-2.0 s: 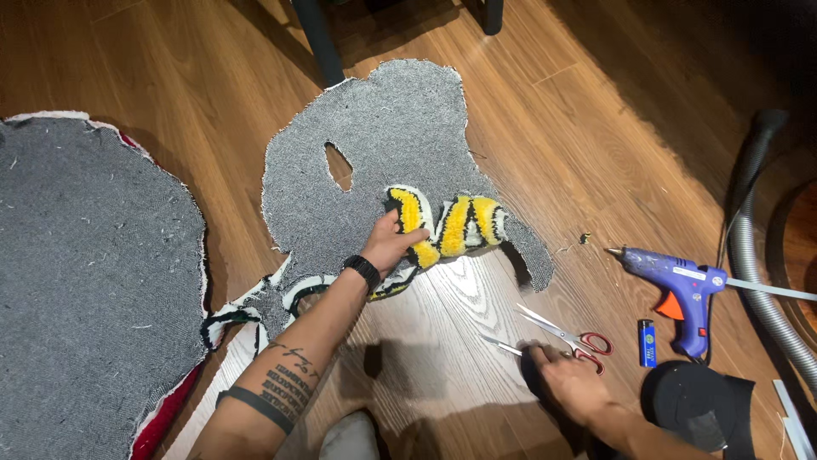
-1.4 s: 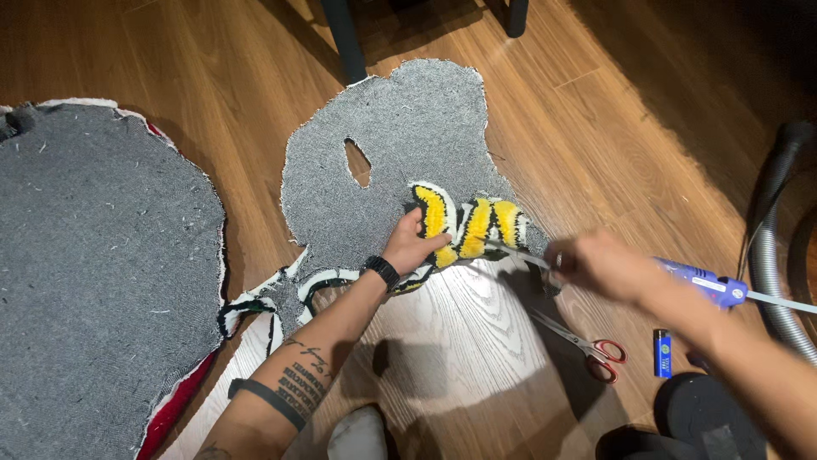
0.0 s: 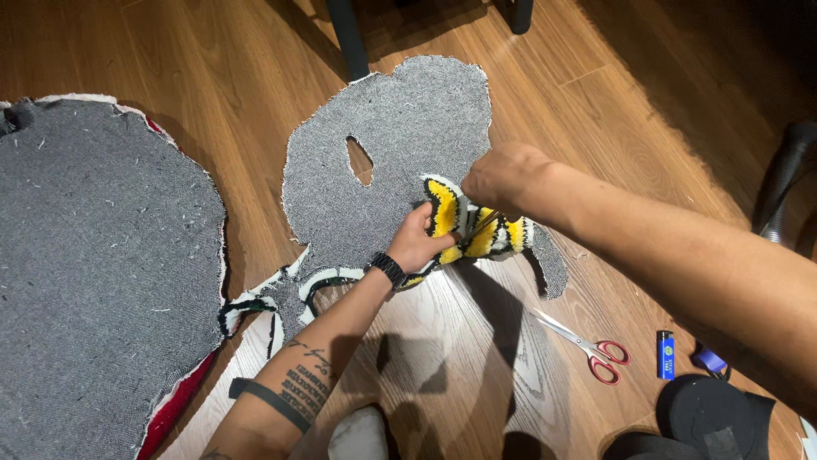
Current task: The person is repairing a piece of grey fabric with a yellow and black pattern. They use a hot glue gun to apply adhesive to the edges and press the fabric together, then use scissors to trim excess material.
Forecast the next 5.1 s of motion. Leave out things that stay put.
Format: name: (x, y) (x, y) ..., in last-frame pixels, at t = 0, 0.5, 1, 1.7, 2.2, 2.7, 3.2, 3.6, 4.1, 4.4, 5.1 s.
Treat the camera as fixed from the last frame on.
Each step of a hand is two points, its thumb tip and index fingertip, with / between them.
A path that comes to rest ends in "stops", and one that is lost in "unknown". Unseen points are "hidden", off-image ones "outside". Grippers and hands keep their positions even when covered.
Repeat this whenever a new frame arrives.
slim all-metal scissors: (485, 221) (483, 224) (481, 223) (479, 229) (476, 229) (473, 234) (474, 231) (472, 230) (467, 229) stops
left hand: (448, 238)/(442, 218) (449, 233)/(443, 215) (448, 238)/(442, 218) (461, 239)/(456, 215) (458, 235)/(450, 218) (456, 238)/(454, 214) (449, 236)/(445, 208) (440, 237)/(436, 213) (449, 237)/(446, 215) (452, 239)/(447, 216) (424, 234)/(418, 219)
right hand: (517, 211)/(503, 201) (519, 220)/(503, 207) (507, 209)/(497, 207) (495, 204)/(493, 209) (509, 225)/(491, 209) (511, 229)/(493, 213) (508, 227)/(488, 210) (502, 217)/(490, 210) (483, 206)/(480, 206) (474, 204)/(476, 208) (474, 198)/(478, 207)

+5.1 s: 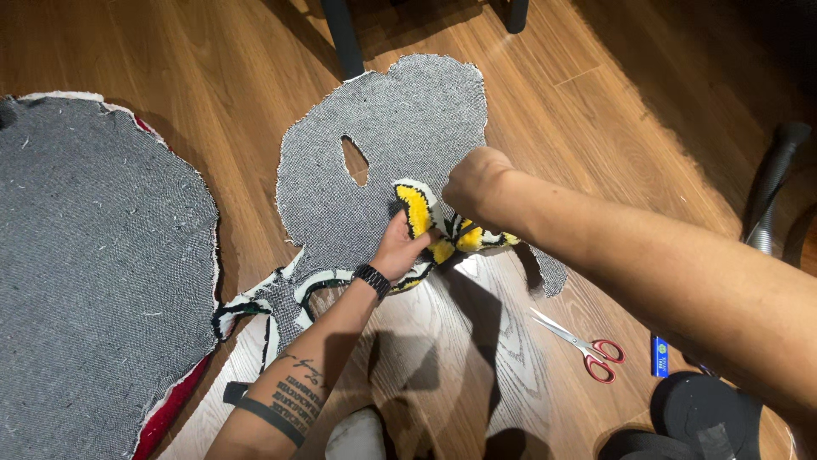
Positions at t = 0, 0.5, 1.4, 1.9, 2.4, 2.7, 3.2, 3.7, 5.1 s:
slim all-metal scissors: (461, 229) (476, 211) (535, 350) stops
left hand: (421, 235)/(415, 219) (431, 252)/(422, 236) (447, 323)/(458, 306) (459, 302)/(447, 301) (461, 300)/(441, 298) (460, 286)/(439, 294) (460, 286)/(437, 292) (467, 298)/(437, 292) (484, 311)/(460, 308)
right hand: (472, 199)/(476, 208) (495, 230)/(499, 212) (571, 377)/(542, 342) (472, 311)/(481, 296) (466, 310)/(467, 300) (461, 313)/(464, 290) (458, 330)/(454, 310) (480, 339)/(478, 320) (491, 344)/(488, 337)

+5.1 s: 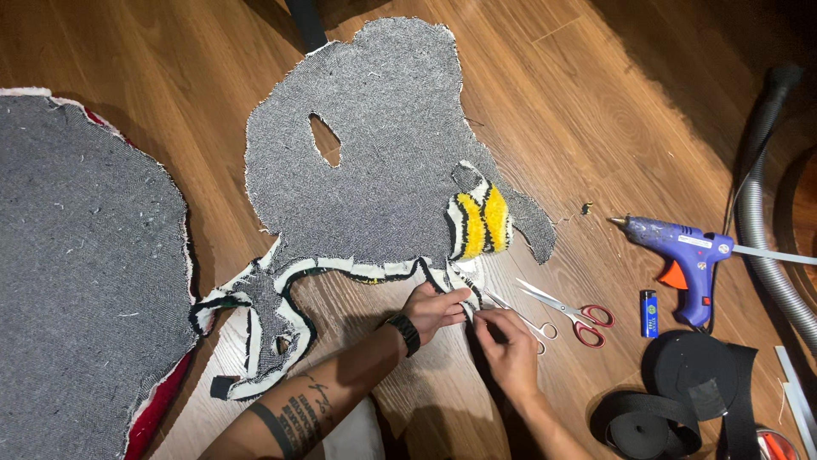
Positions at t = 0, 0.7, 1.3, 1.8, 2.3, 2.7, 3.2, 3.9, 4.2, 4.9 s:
left hand: (469, 290)/(447, 288) (472, 287)/(446, 285) (442, 267)/(447, 279) (444, 260)/(426, 269) (441, 256)/(426, 268) (440, 258)/(426, 271) (443, 269)/(427, 273) (440, 270)/(436, 274) (450, 276)/(444, 283) (438, 278)/(433, 278)
right hand: (477, 322)/(475, 316) (484, 312)/(487, 303) (442, 284)/(450, 266) (443, 284)/(444, 262) (437, 284)/(435, 266) (439, 289)/(437, 278) (430, 304)/(431, 294) (446, 290)/(450, 288) (441, 296)/(453, 286) (469, 201)/(523, 198)

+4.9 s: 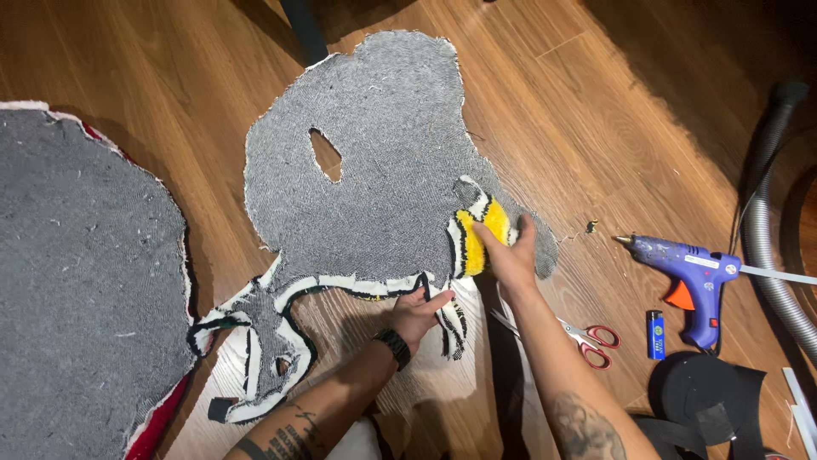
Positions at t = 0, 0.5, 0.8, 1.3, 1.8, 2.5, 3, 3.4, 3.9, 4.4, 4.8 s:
grey-backed tufted rug with yellow, black and white pattern: (371, 187) (360, 165) stops
left hand: (441, 295)/(435, 294) (462, 247)/(458, 251) (457, 252)/(451, 256) (459, 254)/(452, 257) (453, 257)/(449, 256) (456, 281)/(455, 281) (445, 276)/(453, 270) (447, 256)/(449, 257) (454, 265)/(450, 262) (452, 272)/(453, 271) (453, 278)/(458, 260)
right hand: (473, 220)/(527, 215) (479, 173)/(507, 154) (536, 216)/(558, 192) (555, 279)/(577, 254) (507, 259)/(512, 248) (485, 270)/(481, 263) (460, 285)/(467, 271) (464, 274)/(466, 272) (467, 274)/(469, 275) (467, 273)/(486, 249) (466, 273)/(475, 264)

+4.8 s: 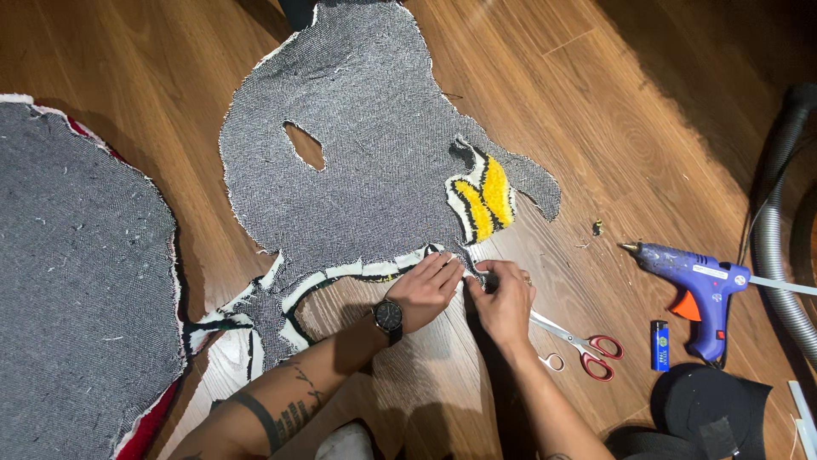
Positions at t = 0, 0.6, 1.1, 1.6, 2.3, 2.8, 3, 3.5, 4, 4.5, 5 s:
left hand: (454, 286)/(459, 268) (456, 273)/(463, 264) (447, 269)/(464, 264) (447, 275)/(456, 268) (454, 271)/(464, 270) (458, 283)/(464, 273) (464, 283)/(479, 272) (462, 284)/(481, 272) (466, 284)/(478, 272) (472, 284)/(471, 280) (468, 284)/(470, 281)
right hand: (467, 282)/(477, 272) (477, 288)/(467, 272) (478, 294)/(470, 279) (480, 300)/(470, 283) (483, 307)/(477, 295) (488, 312)/(478, 294) (482, 304)/(478, 292) (486, 301)/(493, 290) (483, 306)/(485, 302) (484, 308)/(491, 299) (483, 309)/(483, 304)

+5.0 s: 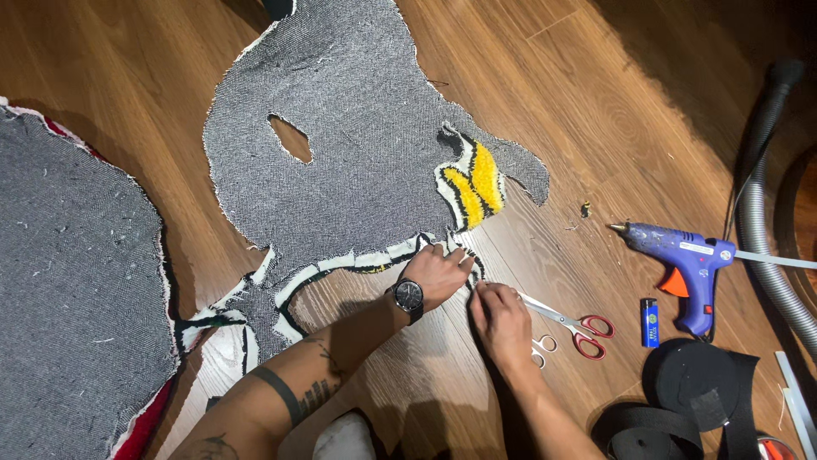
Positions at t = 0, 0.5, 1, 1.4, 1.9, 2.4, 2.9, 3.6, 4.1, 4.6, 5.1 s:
left hand: (459, 269)/(461, 266) (460, 269)/(461, 267) (449, 280)/(464, 270) (464, 296)/(469, 270) (447, 274)/(439, 268) (460, 263)/(433, 267) (456, 265)/(434, 269) (456, 252)/(445, 263) (432, 221)/(424, 187) (420, 183)/(415, 178) (419, 181)/(410, 180)
right hand: (474, 294)/(474, 288) (468, 287)/(484, 266) (478, 291)/(471, 280) (482, 263)/(479, 249) (461, 271)/(466, 261) (456, 278)/(458, 274) (460, 284)/(459, 280) (458, 282)/(451, 256) (441, 202)/(458, 211) (448, 161)/(443, 162) (427, 216)/(432, 202)

